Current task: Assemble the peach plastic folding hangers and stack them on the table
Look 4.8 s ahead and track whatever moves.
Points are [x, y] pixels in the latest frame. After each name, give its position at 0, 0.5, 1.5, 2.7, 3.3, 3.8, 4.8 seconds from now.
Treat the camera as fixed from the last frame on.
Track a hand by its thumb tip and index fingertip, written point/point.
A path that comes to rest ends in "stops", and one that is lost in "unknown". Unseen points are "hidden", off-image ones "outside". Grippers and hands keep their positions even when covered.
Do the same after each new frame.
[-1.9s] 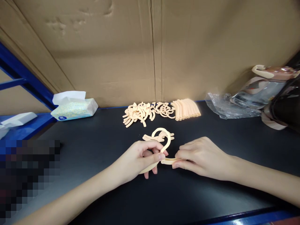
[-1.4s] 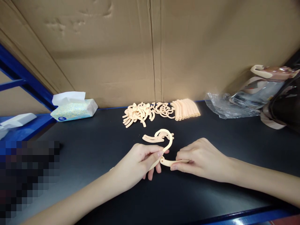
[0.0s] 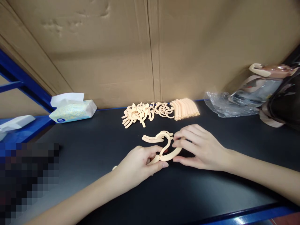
peach folding hanger with hook and two arms: [161, 157] [162, 157] [182, 144] [192, 139] [193, 135] [195, 133] [192, 134]
small peach curved hanger clip: [153, 140] [153, 140] [153, 140] [153, 137] [156, 141] [154, 143] [157, 153]
left hand: [168, 163]/[165, 163] [168, 164]/[165, 162] [163, 163]/[165, 155] [155, 146]/[155, 140] [153, 145]/[155, 146] [149, 145]/[155, 146] [160, 156]/[154, 161]
right hand: [175, 158]/[176, 148] [177, 152]/[171, 145] [186, 130]/[183, 130] [195, 129]/[190, 132] [180, 150]/[181, 151] [176, 149]/[175, 147] [178, 152]/[168, 150]

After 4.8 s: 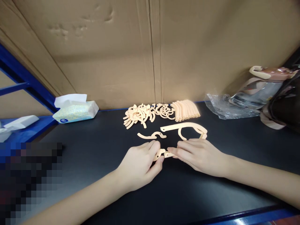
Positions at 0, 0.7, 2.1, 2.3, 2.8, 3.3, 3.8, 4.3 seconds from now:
peach folding hanger with hook and two arms: [192, 135] [192, 136] [189, 140] [190, 140] [188, 140] [187, 140] [184, 140] [179, 149]
small peach curved hanger clip: [159, 153] [161, 157] [163, 157] [163, 158] hidden hidden hidden hidden
left hand: [161, 156]/[156, 161] [168, 161]/[158, 161] [164, 158]/[155, 159] [165, 160]/[156, 160] [165, 162]/[155, 162] [167, 167]/[158, 166] [165, 165]/[158, 168] [162, 168]/[154, 170]
right hand: [179, 153]/[169, 150] [175, 156]/[176, 155] [175, 158]/[176, 159] [175, 158]/[176, 159] [174, 159]/[176, 160] [175, 161]/[176, 163] [176, 168]/[171, 158] [177, 147]/[175, 146]

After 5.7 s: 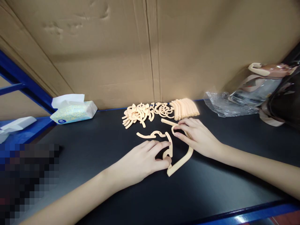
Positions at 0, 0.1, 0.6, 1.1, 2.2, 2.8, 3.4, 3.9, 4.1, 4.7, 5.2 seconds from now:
peach folding hanger with hook and two arms: [185, 148] [185, 147] [178, 150] [178, 148] [157, 160] [157, 160] [158, 159] [160, 162] [157, 163] [149, 166] [144, 162]
small peach curved hanger clip: [169, 150] [169, 150] [169, 155] hidden hidden hidden hidden [166, 162] hidden hidden hidden
small peach curved hanger clip: [151, 136] [151, 136] [151, 136] [151, 136] [151, 136] [151, 136] [151, 136] [151, 136] [151, 136] [159, 136] [169, 142]
left hand: [160, 160]/[166, 163] [160, 160]/[167, 162] [164, 185]/[160, 173] [163, 163]/[168, 159] [153, 145]/[162, 141] [163, 151]/[167, 142] [161, 150]/[168, 137] [162, 151]/[167, 139] [162, 147]/[163, 138] [156, 147]/[156, 130] [148, 140]/[153, 132]
right hand: [176, 134]/[173, 131] [176, 134]/[174, 131] [177, 135]/[171, 130] [178, 140]/[170, 137] [179, 156]/[167, 155] [177, 155]/[169, 152] [177, 149]/[172, 145] [175, 145]/[181, 135] [176, 147]/[176, 142] [175, 147]/[167, 140] [181, 145]/[172, 148]

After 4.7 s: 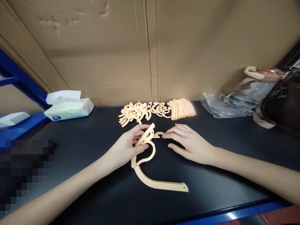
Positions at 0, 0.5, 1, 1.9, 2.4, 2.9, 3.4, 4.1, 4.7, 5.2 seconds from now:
peach folding hanger with hook and two arms: [143, 164] [138, 160] [137, 156] [145, 151] [147, 149] [149, 149] [150, 150] [150, 153] [150, 154] [147, 157]
small peach curved hanger clip: [155, 135] [164, 141] [169, 146] [172, 135] [171, 136] [171, 138] [173, 142] [172, 148] [173, 150] [174, 153]
left hand: [150, 145]/[152, 128] [143, 138]/[148, 131] [141, 137]/[143, 131] [156, 165]/[165, 150] [155, 153]/[154, 156] [155, 154]/[154, 156] [155, 155]/[156, 159] [156, 159]/[161, 160] [156, 160]/[162, 161] [155, 164]/[153, 170]
right hand: [169, 146]/[162, 139] [175, 144]/[167, 147] [170, 147]/[171, 147] [175, 136]/[171, 138] [172, 136]/[171, 140] [172, 139]/[171, 144] [169, 145]/[176, 149] [170, 150]/[176, 150] [169, 154]/[179, 150] [169, 157]/[177, 152]

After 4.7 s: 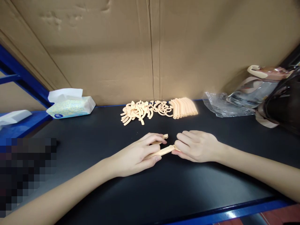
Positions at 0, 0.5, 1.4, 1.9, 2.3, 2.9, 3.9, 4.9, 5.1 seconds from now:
peach folding hanger with hook and two arms: [154, 151] [151, 155] [144, 153] [140, 158] [140, 157] [140, 153] stops
small peach curved hanger clip: [177, 148] [178, 151] [172, 167] [172, 168] [173, 168] [174, 165] stops
left hand: [160, 158]/[166, 159] [159, 162]/[157, 168] [171, 172]/[165, 166] [170, 172]/[163, 171] [170, 170]/[166, 169] [171, 166]/[168, 167] [168, 166]/[168, 169] [168, 164]/[169, 166] [172, 166]/[169, 169]
right hand: [173, 151]/[182, 148] [173, 154]/[180, 150] [171, 164]/[175, 160] [169, 169]/[176, 162] [170, 168]/[175, 161] [171, 166]/[175, 158] [169, 170]/[174, 162] stops

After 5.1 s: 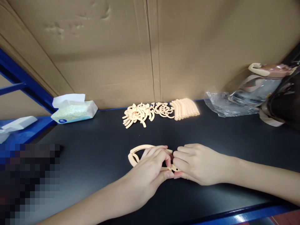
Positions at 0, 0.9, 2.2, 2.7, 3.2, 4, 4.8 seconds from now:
peach folding hanger with hook and two arms: [144, 156] [146, 154] [145, 155] [146, 157] [146, 154] [152, 149] [156, 147]
small peach curved hanger clip: [175, 168] [178, 162] [177, 162] [176, 155] [175, 150] [177, 146] [178, 146]
left hand: [175, 170]/[173, 173] [171, 168]/[167, 165] [172, 170]/[168, 171] [173, 173]/[167, 173] [162, 162]/[166, 163] [162, 156]/[166, 153] [164, 155]/[165, 157]
right hand: [173, 176]/[177, 167] [176, 168]/[185, 164] [174, 169]/[181, 164] [176, 158]/[182, 160] [176, 151]/[180, 155] [176, 148]/[175, 152] [176, 151]/[176, 153]

